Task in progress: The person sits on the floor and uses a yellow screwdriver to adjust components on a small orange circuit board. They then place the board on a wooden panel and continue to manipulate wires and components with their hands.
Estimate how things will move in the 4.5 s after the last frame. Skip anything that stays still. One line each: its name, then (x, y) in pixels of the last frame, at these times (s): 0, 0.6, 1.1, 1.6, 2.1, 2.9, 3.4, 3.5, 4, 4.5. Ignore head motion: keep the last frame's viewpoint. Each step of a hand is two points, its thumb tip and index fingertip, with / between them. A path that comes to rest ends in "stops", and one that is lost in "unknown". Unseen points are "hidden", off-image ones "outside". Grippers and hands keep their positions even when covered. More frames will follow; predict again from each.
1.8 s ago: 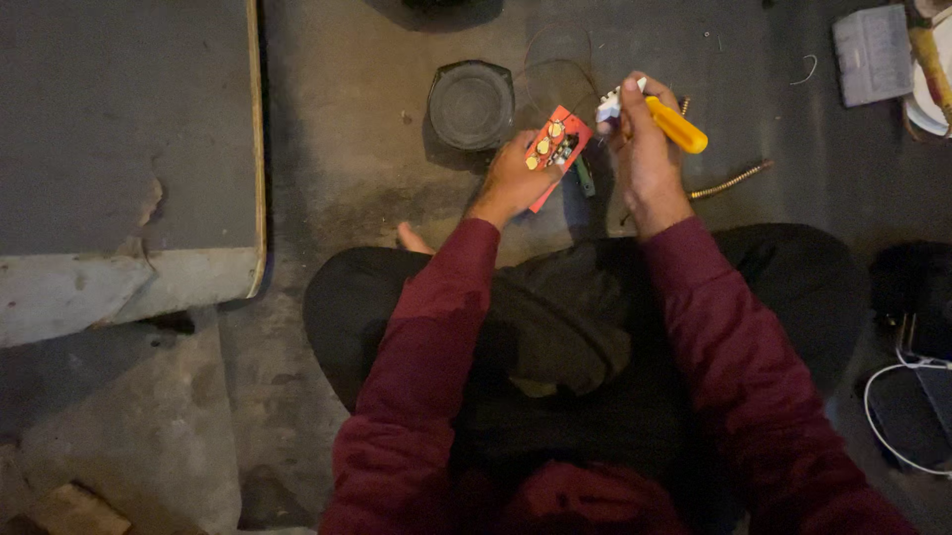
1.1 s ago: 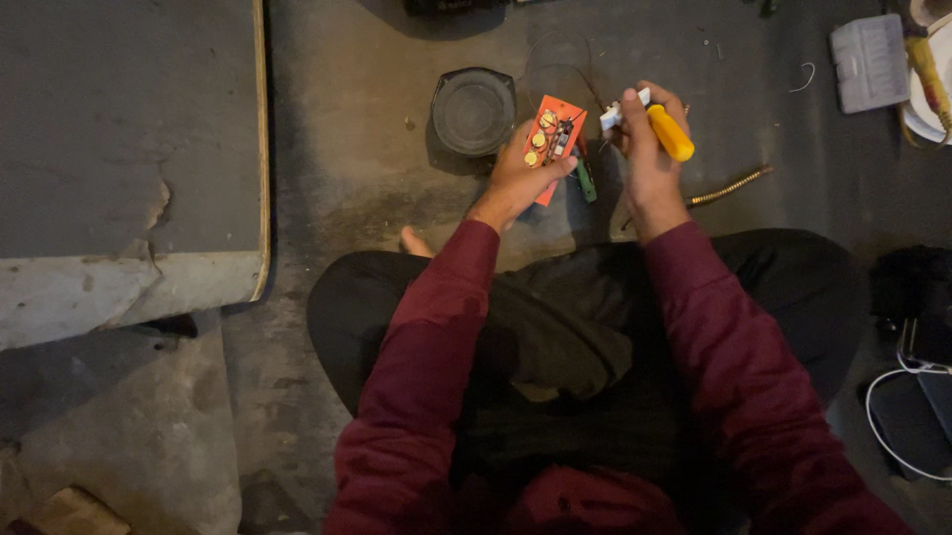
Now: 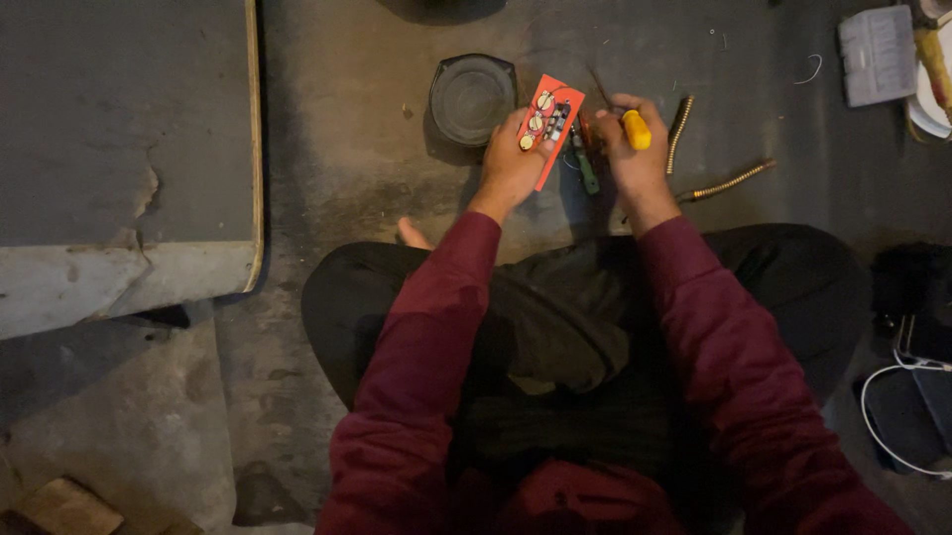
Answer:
yellow screwdriver: (635, 129) (604, 158) (623, 141) (611, 146) (609, 146) (620, 143) (610, 151) (611, 152) (614, 150) (608, 142)
left hand: (548, 141)/(531, 110) (560, 160)/(549, 113) (541, 148)/(545, 110) (550, 129)/(540, 110) (545, 129)/(537, 107) (536, 127)/(530, 108) (540, 129)/(532, 107) (540, 130)/(533, 106) (542, 130)/(534, 104) (546, 137)/(541, 107)
right hand: (600, 114)/(613, 98) (567, 125)/(572, 108) (595, 104)/(602, 99) (585, 115)/(594, 109) (585, 116)/(594, 107) (581, 126)/(578, 108) (572, 128)/(582, 113) (573, 128)/(583, 114) (578, 122)/(585, 109) (580, 132)/(587, 111)

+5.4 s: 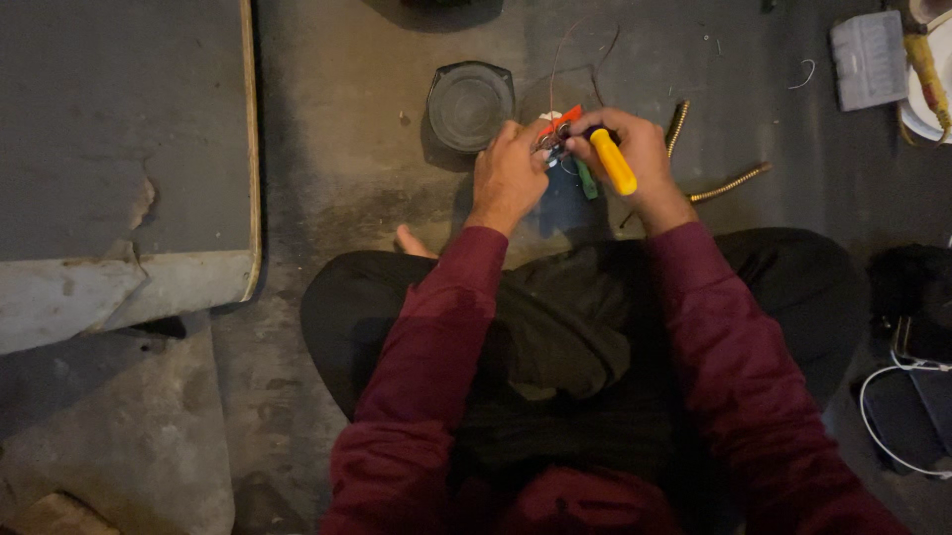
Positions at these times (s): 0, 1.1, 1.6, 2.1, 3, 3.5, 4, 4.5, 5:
yellow screwdriver: (611, 160) (633, 144) (638, 143) (658, 132) (636, 144) (631, 148) (636, 143) (655, 137) (655, 137)
left hand: (542, 158)/(546, 120) (550, 155)/(540, 114) (565, 146)/(552, 121) (559, 152)/(548, 115) (550, 151)/(550, 117) (554, 152)/(547, 113) (552, 156)/(548, 115) (543, 151)/(544, 111) (559, 141)/(554, 129)
right hand: (569, 143)/(578, 128) (601, 101)/(613, 96) (602, 100)/(616, 96) (614, 97)/(625, 93) (589, 112)/(601, 105) (588, 113)/(601, 105) (589, 112)/(602, 107) (606, 103)/(618, 99) (602, 108)/(614, 103)

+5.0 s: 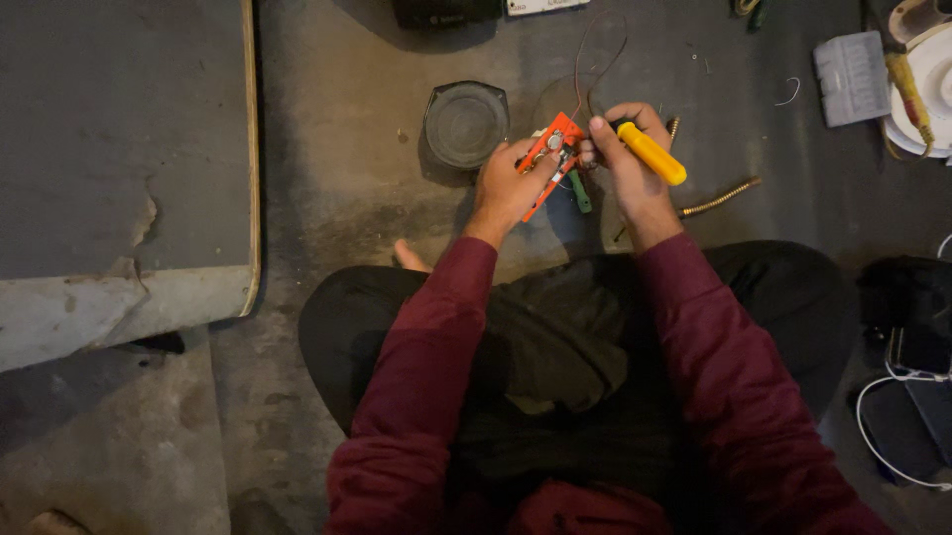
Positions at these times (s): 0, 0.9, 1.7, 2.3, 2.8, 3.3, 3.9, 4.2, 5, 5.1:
orange circuit board panel: (552, 155) (555, 151) (551, 146) (549, 155) (533, 139) (535, 137) (539, 130) (541, 130) stops
yellow screwdriver: (649, 152) (640, 156) (621, 162) (619, 161) (643, 150) (646, 145) (651, 149) (647, 153) (642, 148) (638, 150)
left hand: (555, 156)/(551, 144) (552, 163)/(544, 129) (553, 158)/(541, 131) (544, 155)/(537, 118) (526, 145)/(513, 104) (528, 149)/(514, 99) (529, 148)/(519, 100) (530, 149)/(518, 100) (531, 149)/(523, 99) (532, 149)/(526, 99)
right hand: (597, 124)/(608, 118) (587, 132)/(599, 127) (577, 133)/(592, 126) (575, 138)/(584, 132) (605, 121)/(591, 115) (585, 128)/(599, 131) (585, 128)/(601, 130) (580, 131)/(596, 134) (574, 133)/(592, 130) (571, 133)/(591, 132)

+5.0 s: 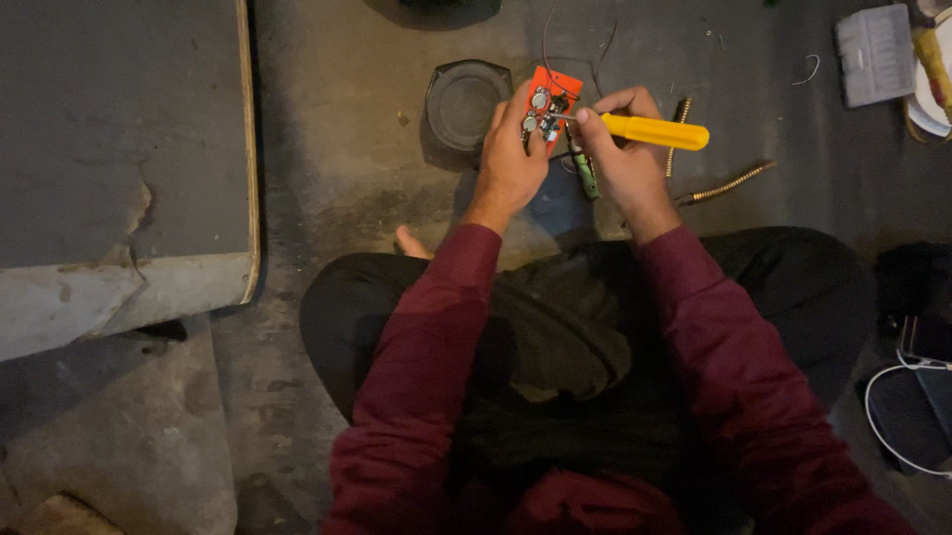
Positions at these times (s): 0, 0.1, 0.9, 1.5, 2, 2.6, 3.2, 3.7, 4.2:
yellow screwdriver: (652, 131) (647, 133) (647, 135) (652, 131) (654, 129) (653, 131) (661, 132) (645, 116) (609, 113)
left hand: (535, 132)/(528, 78) (536, 132)/(530, 78) (537, 133)/(529, 78) (535, 132)/(529, 80) (538, 135)/(534, 82) (539, 132)/(532, 80) (528, 129)/(528, 83) (545, 129)/(539, 88) (549, 134)/(543, 93)
right hand: (580, 114)/(599, 112) (578, 114)/(598, 113) (581, 116)/(597, 116) (582, 116)/(599, 114) (583, 115)/(599, 113) (584, 113)/(600, 115) (594, 112)/(608, 114) (606, 106)/(602, 107) (587, 113)/(598, 115)

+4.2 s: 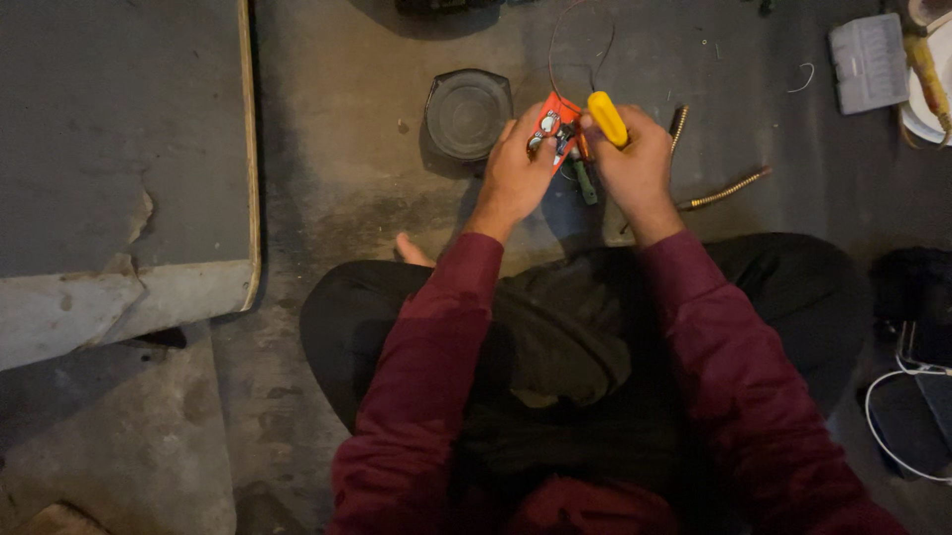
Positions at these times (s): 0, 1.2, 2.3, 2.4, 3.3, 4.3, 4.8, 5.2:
yellow screwdriver: (607, 119) (610, 116) (632, 95) (630, 96) (613, 100) (596, 106) (603, 99) (614, 96)

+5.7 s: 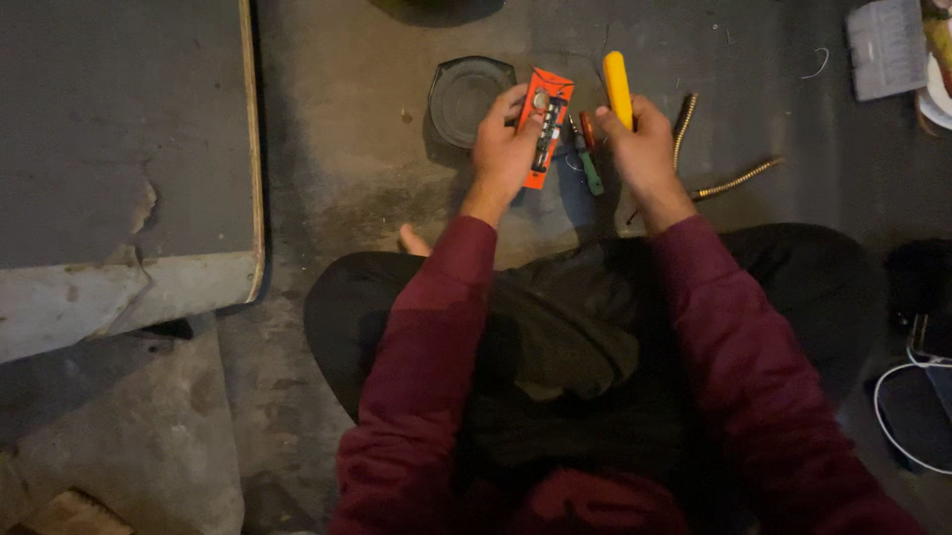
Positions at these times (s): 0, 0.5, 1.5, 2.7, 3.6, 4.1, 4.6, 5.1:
orange circuit board panel: (544, 125) (537, 133) (560, 124) (562, 115) (565, 119) (567, 137) (563, 145) (559, 159)
yellow screwdriver: (617, 92) (612, 113) (630, 81) stops
left hand: (538, 119)/(529, 90) (532, 122)/(517, 96) (540, 109)/(517, 64) (546, 126)/(529, 76) (547, 128)/(538, 82) (549, 140)/(559, 88) (546, 122)/(549, 95) (548, 129)/(554, 100)
right hand: (602, 111)/(606, 116) (622, 134)/(640, 112) (595, 128)/(572, 103) (577, 125)/(579, 112) (601, 100)/(605, 92) (596, 118)/(595, 115) (580, 128)/(579, 115) (572, 142)/(561, 119)

